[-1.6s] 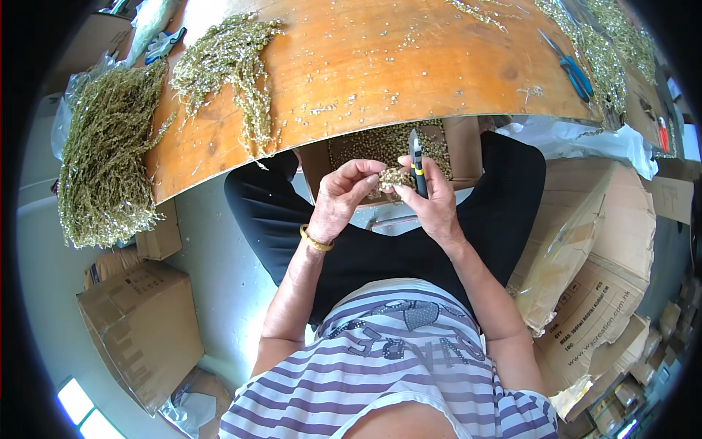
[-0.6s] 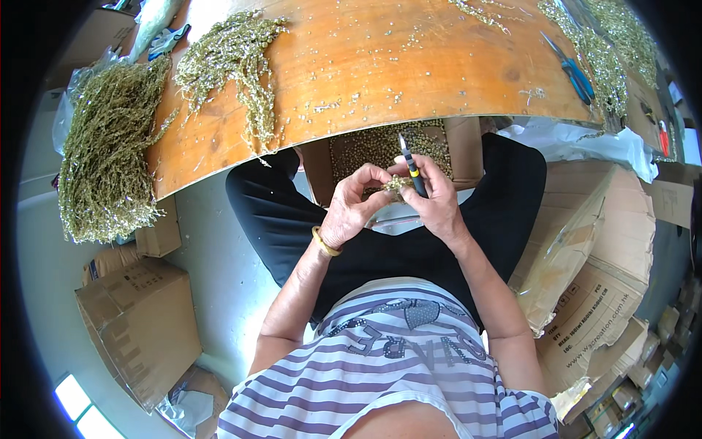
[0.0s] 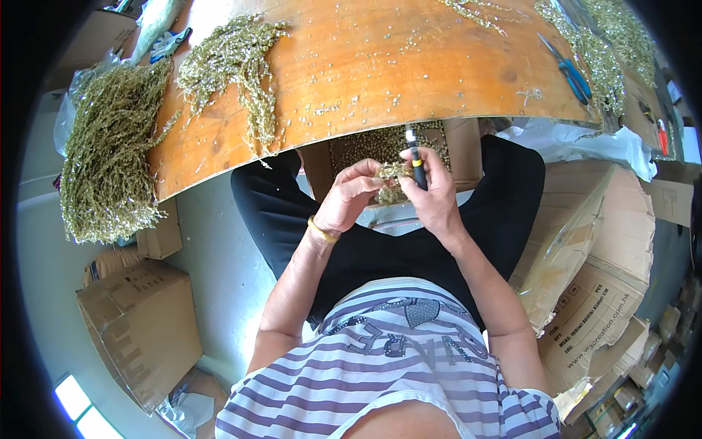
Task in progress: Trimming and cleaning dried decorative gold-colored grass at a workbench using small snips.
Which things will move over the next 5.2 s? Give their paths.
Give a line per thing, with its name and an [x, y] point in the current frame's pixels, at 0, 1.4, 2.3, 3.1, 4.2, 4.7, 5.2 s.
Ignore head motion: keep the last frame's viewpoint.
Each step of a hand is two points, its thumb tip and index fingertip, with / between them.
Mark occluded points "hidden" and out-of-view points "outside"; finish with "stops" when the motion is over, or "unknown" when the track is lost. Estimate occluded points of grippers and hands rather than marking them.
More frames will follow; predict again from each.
black and yellow snips: [417, 160] [444, 135] [507, 107] [499, 104] [467, 105] [453, 123] [441, 120]
looped gold grass bunch: [392, 176] [416, 153] [427, 140] [402, 106] [390, 150] [369, 154] [377, 152]
left hand: [379, 182]/[385, 173] [403, 163]/[409, 177] [362, 143]/[394, 170] [292, 102]/[330, 124] [341, 170]/[364, 187] [295, 117]/[371, 182] [327, 142]/[366, 175]
right hand: [404, 179]/[406, 158] [425, 149]/[434, 118] [494, 104]/[504, 83] [496, 120]/[470, 93] [460, 120]/[439, 97] [443, 139]/[422, 120] [433, 125]/[413, 110]

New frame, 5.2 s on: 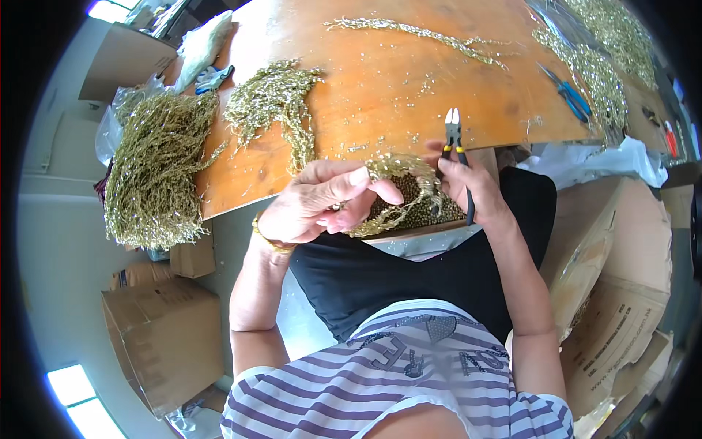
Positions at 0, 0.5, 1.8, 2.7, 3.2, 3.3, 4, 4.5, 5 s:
black and yellow snips: [454, 154] [424, 249] [391, 237] [440, 205] [471, 176] [472, 81] [520, 149] [491, 193] [433, 268]
looped gold grass bunch: [400, 181] [389, 171] [383, 183] [379, 185] [430, 192] [436, 125] [411, 68] [460, 5] [431, 25]
long thin gold grass bunch: [422, 32] [422, 32] [422, 32] [422, 32] [422, 32] [422, 32] [429, 29] outside outside
left hand: [361, 169]/[391, 196] [341, 149]/[376, 180] [349, 174]/[380, 204] [369, 183]/[387, 214] [397, 191]/[405, 214] [406, 134]/[418, 160] [427, 46]/[400, 28] [476, 5]/outside [295, 86]/[294, 85]
right hand: [448, 159]/[431, 147] [423, 261]/[414, 242] [385, 247]/[385, 235] [404, 220]/[420, 180] [468, 198]/[453, 183] [470, 100]/[459, 90] [511, 162]/[502, 149] [475, 214]/[470, 198] [428, 275]/[420, 268]

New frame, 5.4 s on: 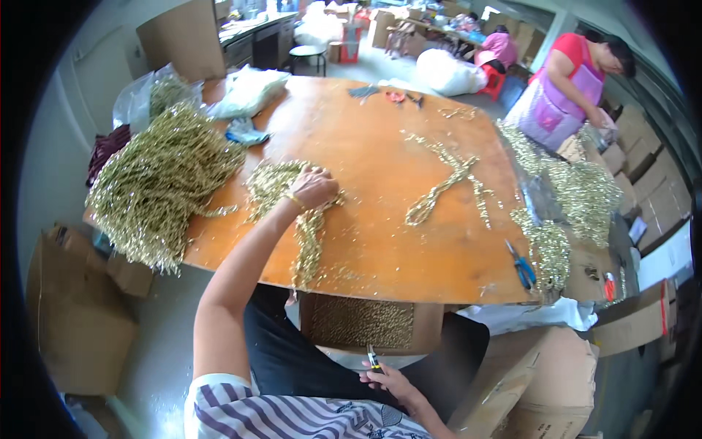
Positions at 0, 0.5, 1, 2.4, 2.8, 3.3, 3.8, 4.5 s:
black and yellow snips: [375, 365] [396, 362] [388, 374] [333, 184] [384, 179] [402, 360] [458, 364] [400, 385]
small gold grass pile: [287, 190] [303, 184] [291, 191] [291, 214] stops
gold grass bunch: hidden hidden hidden [92, 195] [333, 347] [352, 363] [372, 386] [276, 237]
left hand: [333, 191]/[335, 188] [325, 194]/[329, 183] [328, 192]/[332, 183] [42, 215]/[44, 174] [314, 308]/[328, 301] [354, 335]/[364, 337] [359, 398]/[369, 388] [282, 233]/[278, 212]
right hand: [370, 372]/[366, 364] [392, 359]/[385, 353] [379, 375]/[378, 368] [329, 194]/[339, 181] [371, 183]/[382, 170] [406, 367]/[388, 353] [468, 368]/[457, 351] [397, 413]/[385, 390]

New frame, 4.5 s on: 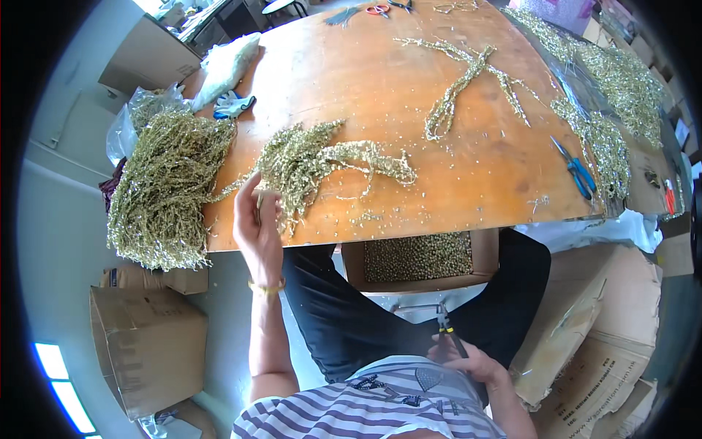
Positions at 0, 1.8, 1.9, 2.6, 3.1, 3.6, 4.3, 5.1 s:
black and yellow snips: [448, 330] [434, 293] [433, 293] [426, 277] [421, 267] [418, 270] [418, 248] [438, 259]
gold grass bunch: [260, 205] [396, 292] [397, 292] [407, 265] [405, 263] [400, 260] [402, 266] [409, 279]
left hand: [265, 199]/[254, 179] [406, 276]/[410, 280] [406, 276]/[409, 280] [408, 262]/[409, 259] [406, 253]/[407, 248] [402, 253]/[402, 253] [406, 268]/[403, 253] [407, 273]/[412, 266]
right hand: [445, 364]/[433, 337] [440, 316]/[446, 283] [439, 316]/[445, 283] [425, 290]/[429, 288] [417, 281]/[412, 281] [413, 285]/[416, 282] [402, 261]/[409, 257] [415, 278]/[422, 261]

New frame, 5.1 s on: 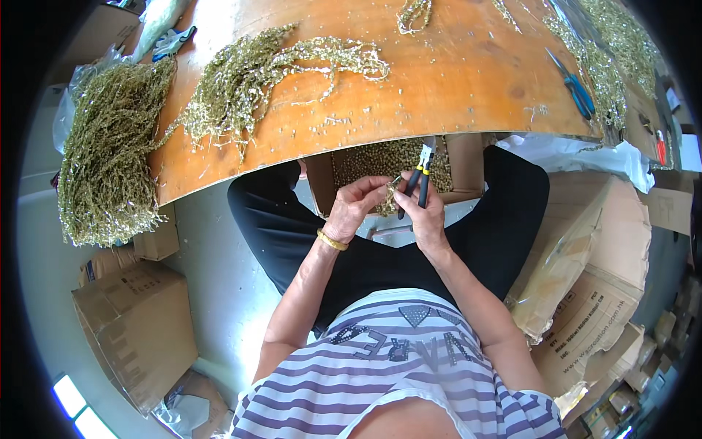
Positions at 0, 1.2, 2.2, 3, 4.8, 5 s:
black and yellow snips: [421, 172] [407, 209] [409, 208] [415, 199] stops
gold grass bunch: [388, 198] [361, 230] [349, 248] [362, 243] [372, 182] [381, 180]
left hand: [386, 190]/[391, 182] [379, 190]/[380, 195] [374, 185]/[384, 201] [375, 177]/[390, 190] [386, 181]/[381, 164] [391, 187]/[383, 167]
right hand: [396, 196]/[403, 177] [408, 226]/[415, 206] [410, 229]/[418, 210] [413, 218]/[424, 196] [417, 221]/[420, 204] [415, 222]/[421, 204]

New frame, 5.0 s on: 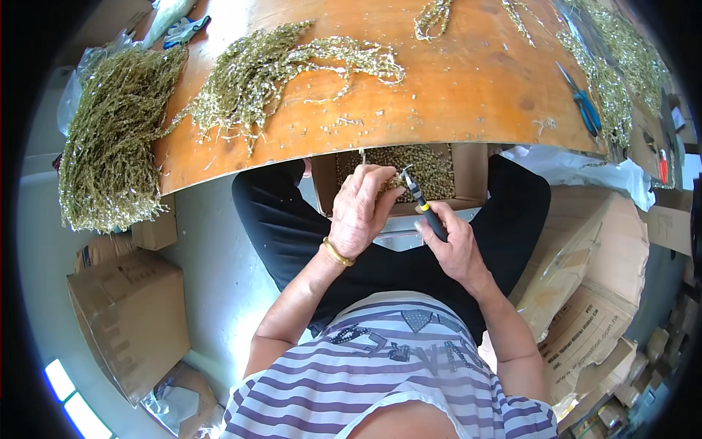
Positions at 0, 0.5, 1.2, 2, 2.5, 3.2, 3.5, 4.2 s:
gold grass bunch: [389, 183] [347, 241] [380, 187] [381, 192] [396, 173] [395, 205] [398, 201] [396, 171]
left hand: [399, 191]/[393, 170] [385, 182]/[396, 196] [393, 189]/[390, 177] [396, 181]/[395, 177] [386, 175]/[387, 173] [392, 198]/[404, 188] [391, 203]/[393, 199] [394, 194]/[399, 190]
right hand: [420, 226]/[427, 209] [420, 230]/[425, 211] [423, 227]/[434, 204] [433, 230]/[437, 205] [414, 217]/[427, 197] [425, 239]/[421, 230] [430, 242]/[422, 234] [425, 224]/[439, 201]

